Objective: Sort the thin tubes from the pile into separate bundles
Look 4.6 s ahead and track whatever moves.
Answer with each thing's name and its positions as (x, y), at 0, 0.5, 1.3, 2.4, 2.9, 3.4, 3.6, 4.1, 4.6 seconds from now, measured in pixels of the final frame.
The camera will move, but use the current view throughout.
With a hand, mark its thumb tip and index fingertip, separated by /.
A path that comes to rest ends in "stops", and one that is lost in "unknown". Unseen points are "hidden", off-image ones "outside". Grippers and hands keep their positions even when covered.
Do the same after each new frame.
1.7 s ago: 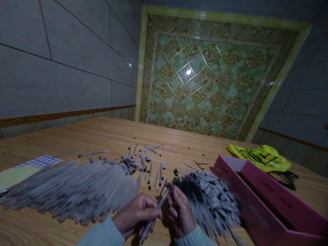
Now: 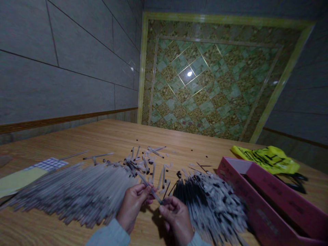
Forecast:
translucent pen tube: (151, 189) (151, 188) (150, 189) (140, 184) (141, 187) (119, 180) (118, 182) hidden hidden
thin black pen refill: hidden hidden hidden (155, 213) (197, 200) (196, 198) (196, 199) (192, 195) hidden
left hand: (154, 187)/(155, 188) (154, 187)/(155, 188) (154, 187)/(155, 189) (143, 179)/(144, 179) (145, 179)/(148, 183) (121, 178)/(118, 178) (120, 182)/(118, 179) (129, 180)/(131, 177) (148, 190)/(151, 191)
right hand: (161, 205)/(162, 208) (164, 199)/(160, 213) (162, 201)/(159, 212) (174, 233)/(178, 236) (200, 199)/(203, 210) (199, 198)/(204, 210) (199, 198)/(204, 210) (193, 194)/(197, 207) (218, 179)/(215, 178)

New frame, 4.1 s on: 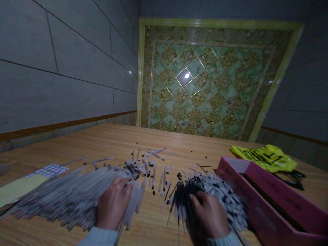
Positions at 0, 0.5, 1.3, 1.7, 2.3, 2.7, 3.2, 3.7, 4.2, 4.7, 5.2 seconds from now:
translucent pen tube: (165, 179) (165, 179) (164, 167) (164, 162) (153, 199) (149, 200) (149, 196) (148, 192) (153, 196) (150, 203) (159, 204)
short translucent pen cap: (160, 183) (160, 183) (165, 169) (167, 163) (162, 193) (162, 212) (132, 199) hidden hidden hidden hidden
left hand: (130, 183)/(132, 180) (148, 192)/(152, 193) (154, 216)/(160, 217) (154, 203)/(159, 207) (156, 189)/(159, 193) (150, 185)/(153, 190) unknown
right hand: (193, 195)/(198, 208) (217, 179)/(214, 178) (160, 177)/(161, 173) (162, 172)/(160, 173) (156, 202)/(150, 211) (168, 194)/(157, 206) (129, 183)/(133, 183) (152, 183)/(153, 180) (158, 212)/(155, 225) (160, 211)/(158, 231) (166, 209)/(166, 222)

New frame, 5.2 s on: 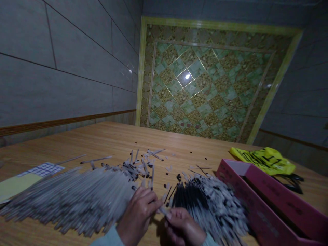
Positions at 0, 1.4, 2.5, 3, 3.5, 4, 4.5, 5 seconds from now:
translucent pen tube: (159, 207) (143, 193) (153, 197) stops
left hand: (158, 207)/(165, 207) (141, 183)/(139, 180) (152, 189)/(152, 186) (152, 187)/(151, 189) stops
right hand: (167, 213)/(166, 227) (176, 198)/(172, 208) (169, 210)/(164, 227) (169, 206)/(166, 225) (164, 214)/(165, 216) (168, 208)/(163, 223) (162, 217)/(165, 216) (166, 209)/(164, 222)

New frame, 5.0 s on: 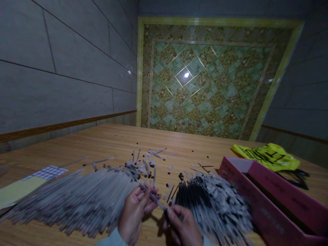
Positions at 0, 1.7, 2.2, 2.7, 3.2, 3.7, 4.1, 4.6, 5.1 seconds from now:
translucent pen tube: (153, 197) (143, 195) (113, 173) hidden hidden hidden hidden hidden hidden
translucent pen tube: (155, 176) (155, 176) (155, 176) (155, 176) (155, 176) (155, 176) (152, 173) (151, 197) (155, 192)
thin black pen refill: hidden hidden hidden (158, 211) (200, 201) hidden hidden hidden hidden
left hand: (153, 187)/(152, 188) (147, 185)/(146, 182) (111, 180)/(115, 171) (129, 181)/(133, 175) (152, 197)/(157, 199) (150, 205)/(152, 209) (149, 205)/(152, 204) (148, 201)/(155, 182) (159, 194)/(161, 195)

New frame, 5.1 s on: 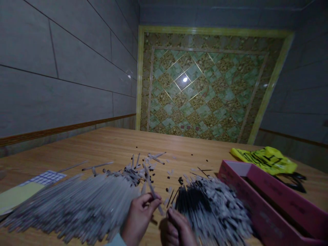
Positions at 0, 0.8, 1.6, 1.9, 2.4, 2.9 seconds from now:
translucent pen tube: (155, 197) (156, 202) (154, 199) (153, 201) (153, 204) (148, 201)
left hand: (160, 199)/(161, 200) (161, 203)/(161, 205) (161, 200)/(160, 206) (159, 200)/(157, 199) (159, 199)/(156, 201) (152, 194)/(151, 197)
right hand: (171, 206)/(168, 223) (166, 216)/(160, 232) (161, 220)/(163, 235) (162, 217)/(165, 235) (162, 223)/(164, 234) (160, 224)/(167, 240)

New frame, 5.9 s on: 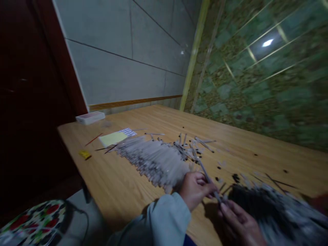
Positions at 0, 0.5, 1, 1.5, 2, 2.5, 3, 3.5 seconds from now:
translucent pen tube: (207, 176) (209, 182) (209, 182) (210, 182) (206, 180) (194, 166) (158, 141) hidden
thin black pen refill: hidden hidden hidden hidden hidden (204, 203) (203, 201) (253, 198)
left hand: (221, 187)/(216, 187) (219, 187)/(214, 187) (220, 188)/(214, 189) (220, 188)/(214, 190) (211, 177)/(208, 180) (197, 162)/(196, 162) (166, 150)/(162, 151) (237, 202)/(227, 207)
right hand: (224, 207)/(221, 204) (224, 204)/(219, 212) (225, 205)/(219, 209) (224, 203)/(219, 215) (245, 208)/(237, 213) (213, 227)/(215, 235) (210, 225)/(211, 229) (254, 209)/(257, 220)

